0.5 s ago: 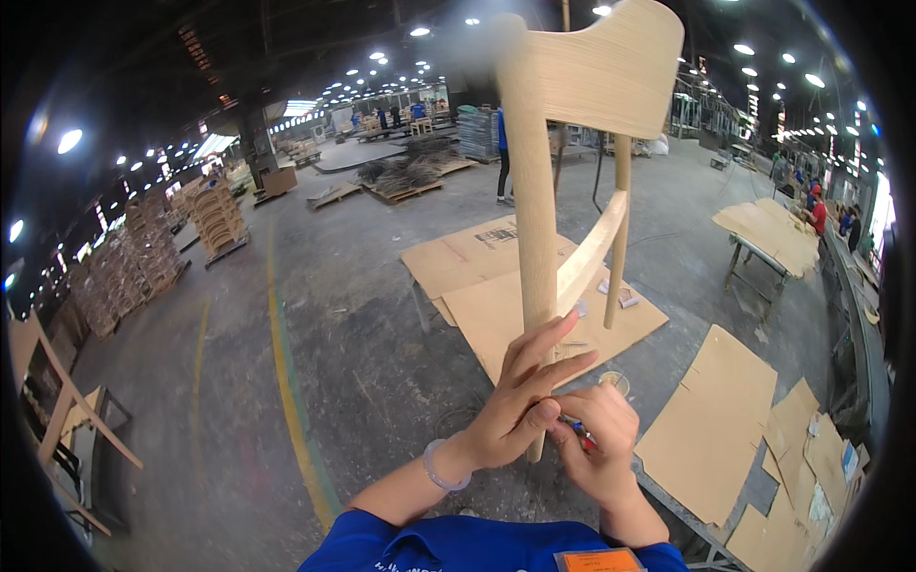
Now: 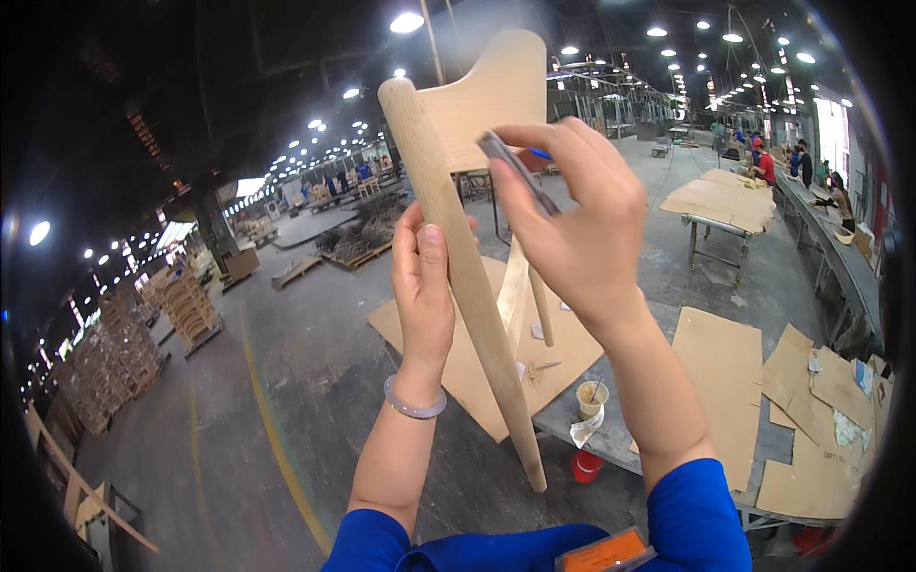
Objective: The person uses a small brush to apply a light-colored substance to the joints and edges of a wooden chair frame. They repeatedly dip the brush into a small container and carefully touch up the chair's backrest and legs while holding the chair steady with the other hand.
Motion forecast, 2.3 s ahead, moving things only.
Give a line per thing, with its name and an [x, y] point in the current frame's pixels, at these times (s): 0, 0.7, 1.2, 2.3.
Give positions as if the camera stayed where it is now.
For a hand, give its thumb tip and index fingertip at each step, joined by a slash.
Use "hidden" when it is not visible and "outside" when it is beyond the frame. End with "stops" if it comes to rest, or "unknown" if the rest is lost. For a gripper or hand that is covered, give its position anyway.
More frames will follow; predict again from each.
wooden chair frame: [479, 214] [423, 212] [397, 209] [400, 237]
small blue brush and gray sanding piece: [521, 166] [405, 159] [372, 178] [486, 453]
left hand: [429, 229]/[438, 202] [392, 232]/[409, 210] [363, 238]/[380, 217] [420, 433]/[415, 409]
right hand: [509, 169]/[510, 148] [395, 151]/[395, 141] [364, 173]/[363, 163] [487, 459]/[495, 450]

